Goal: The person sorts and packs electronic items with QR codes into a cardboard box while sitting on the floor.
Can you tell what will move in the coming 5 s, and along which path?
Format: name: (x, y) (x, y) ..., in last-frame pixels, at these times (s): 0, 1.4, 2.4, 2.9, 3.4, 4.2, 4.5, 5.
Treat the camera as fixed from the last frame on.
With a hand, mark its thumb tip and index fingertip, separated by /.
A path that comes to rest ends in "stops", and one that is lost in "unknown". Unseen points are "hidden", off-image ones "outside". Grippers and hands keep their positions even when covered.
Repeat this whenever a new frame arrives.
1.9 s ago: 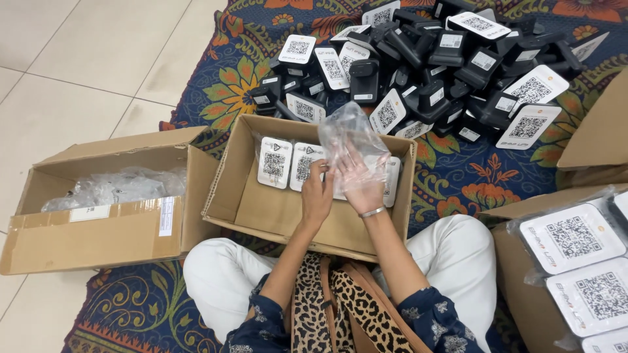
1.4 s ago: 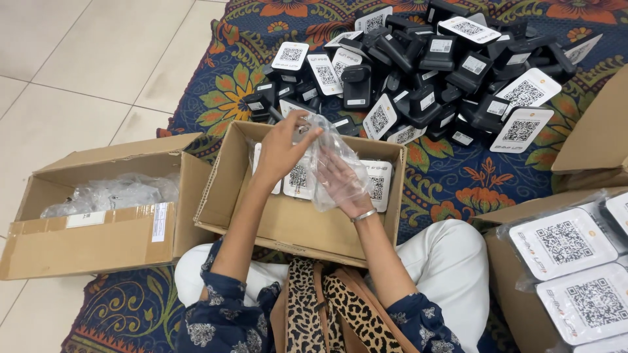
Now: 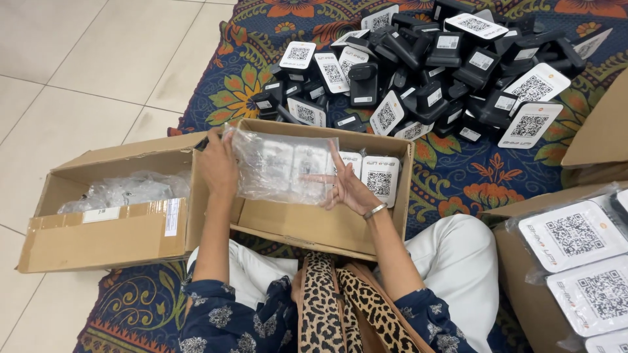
clear plastic bag: (280, 169) (366, 111) (318, 157) (308, 212) (296, 186) (316, 133) (322, 143) (335, 175)
black device with white QR plate: (431, 99) (442, 75) (327, 183) (311, 184) (352, 173) (367, 168) (357, 168) (340, 175)
left hand: (228, 135)/(219, 132) (381, 128)/(390, 109) (333, 193)/(319, 170) (316, 192)/(293, 174) (292, 189)/(278, 170) (324, 180)/(341, 143) (310, 175)/(328, 130) (309, 191)/(327, 151)
right hand: (356, 163)/(333, 142) (442, 111)/(413, 85) (345, 163)/(342, 143) (324, 209)/(329, 190) (386, 164)/(374, 164) (392, 165)/(374, 162) (385, 167)/(368, 160) (365, 174)/(357, 167)

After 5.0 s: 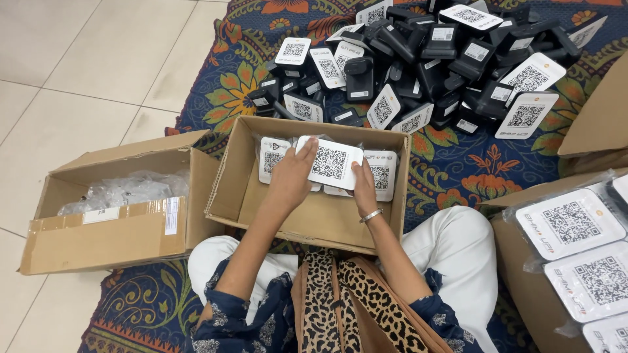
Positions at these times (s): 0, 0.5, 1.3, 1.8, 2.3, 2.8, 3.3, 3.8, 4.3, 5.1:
clear plastic bag: (326, 165) (312, 167) (297, 197) (293, 180) (310, 204) (317, 206) (306, 200) (329, 169) (380, 221) (378, 218)
black device with white QR plate: (329, 163) (309, 167) (295, 210) (291, 202) (311, 212) (316, 215) (306, 201) (329, 172) (381, 224) (379, 221)
left hand: (301, 181)/(316, 141) (358, 205)/(370, 160) (287, 186)/(300, 156) (282, 170)/(281, 166) (305, 192)/(303, 184) (319, 189)/(315, 184) (315, 196)/(306, 183) (326, 189)/(321, 174) (371, 231)/(369, 223) (358, 198)/(357, 193)
right hand: (356, 163)/(349, 157) (342, 180)/(343, 170) (334, 180)/(327, 187) (349, 166)/(348, 161) (333, 197)/(327, 193) (341, 197)/(342, 192) (346, 174)/(351, 175) (351, 176)/(351, 165) (391, 213)/(385, 196) (394, 212)/(396, 202)

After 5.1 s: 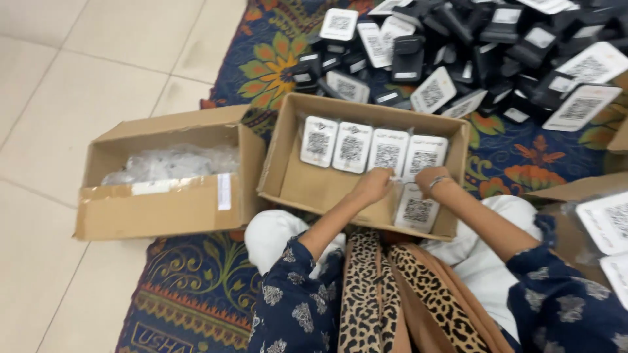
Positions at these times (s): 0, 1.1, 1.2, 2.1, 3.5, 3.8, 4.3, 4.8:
clear plastic bag: (416, 206) (405, 197) stops
black device with white QR plate: (417, 209) (406, 199) stops
clear plastic bag: hidden (229, 155) (225, 152) (393, 112) (353, 117) (369, 108) (383, 110) (372, 104)
black device with white QR plate: (432, 92) (432, 92) (432, 92) (432, 92) (432, 92) (432, 92) (408, 98) (430, 61)
left hand: (392, 183)/(391, 179) (208, 155)/(189, 149) (207, 153)/(193, 143) (410, 164)/(425, 142) (349, 102)/(319, 84) (384, 131)/(391, 112) (370, 121)/(376, 112) (363, 124)/(358, 97)
right hand: (426, 199)/(428, 189) (245, 179)/(259, 175) (241, 178)/(248, 174) (415, 113)/(402, 98) (425, 110)/(405, 89) (421, 110)/(404, 97) (412, 87)/(428, 81) (455, 72)/(441, 71)

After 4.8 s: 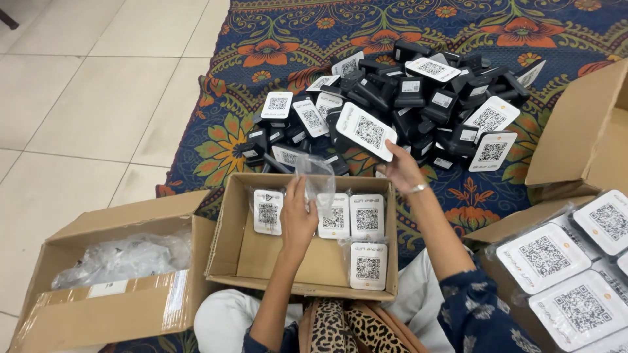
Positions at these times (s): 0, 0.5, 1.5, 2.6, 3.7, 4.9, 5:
clear plastic bag: (316, 181) (332, 239) (301, 241) (298, 238) (302, 247) (313, 226) (319, 239)
black device with white QR plate: (366, 132) (348, 197) (303, 238) (301, 257) (305, 258) (314, 225) (320, 238)
left hand: (311, 200)/(302, 176) (300, 216)/(307, 184) (334, 244)/(335, 208) (270, 213)/(268, 197) (293, 221)/(290, 218) (300, 224)/(299, 220) (312, 239)/(308, 231)
right hand: (388, 141)/(377, 141) (378, 200)/(367, 190) (329, 221)/(330, 208) (344, 206)/(343, 201) (316, 230)/(320, 213) (331, 227)/(334, 198) (332, 233)/(327, 205)

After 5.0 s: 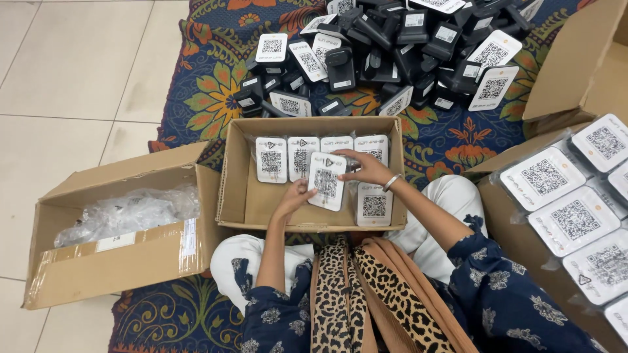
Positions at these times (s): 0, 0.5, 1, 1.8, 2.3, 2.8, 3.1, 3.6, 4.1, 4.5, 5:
clear plastic bag: (327, 180) (340, 203) (341, 205) (328, 200) stops
black device with white QR plate: (327, 181) (340, 204) (341, 207) (329, 201) stops
clear plastic bag: hidden hidden hidden hidden (190, 192) (158, 185) (206, 158) (322, 151) (323, 152) (331, 145) (344, 150)
left hand: (316, 188)/(312, 181) (328, 213)/(326, 202) (330, 214)/(328, 204) (198, 210)/(200, 213) (201, 201)/(184, 195) (177, 191)/(164, 180) (204, 161)/(191, 150) (303, 148)/(304, 128) (277, 148)/(264, 123) (328, 150)/(323, 144) (317, 151)/(319, 141)
right hand: (339, 176)/(333, 148) (353, 200)/(339, 180) (358, 199)/(354, 184) (195, 212)/(194, 203) (210, 217)/(217, 213) (203, 219)/(200, 210) (280, 160)/(276, 159) (384, 146)/(371, 147) (347, 169)/(342, 164) (353, 174)/(348, 170) (391, 121)/(388, 121)

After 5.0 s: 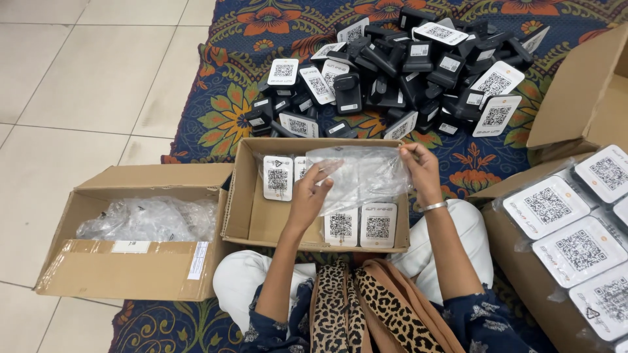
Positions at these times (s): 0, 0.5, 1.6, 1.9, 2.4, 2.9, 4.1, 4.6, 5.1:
clear plastic bag: (355, 176) (351, 145) (366, 153) (368, 169) (341, 176) (321, 168) (328, 173) (343, 171) (338, 196)
black device with white QR plate: (401, 126) (401, 126) (401, 126) (401, 126) (401, 126) (401, 126) (400, 126) (418, 114) (373, 178)
left hand: (331, 177)/(332, 167) (334, 181)/(304, 148) (361, 193)/(364, 179) (410, 235)/(406, 222) (289, 154)/(291, 154) (307, 156)/(275, 140) (339, 175)/(338, 162) (334, 177)/(337, 152) (326, 182)/(337, 147)
right hand: (401, 150)/(398, 150) (415, 127)/(426, 124) (357, 160)/(352, 144) (368, 141)/(344, 130) (357, 166)/(328, 154) (369, 157)/(350, 142) (381, 142)/(373, 138) (438, 133)/(429, 130) (396, 185)/(388, 170)

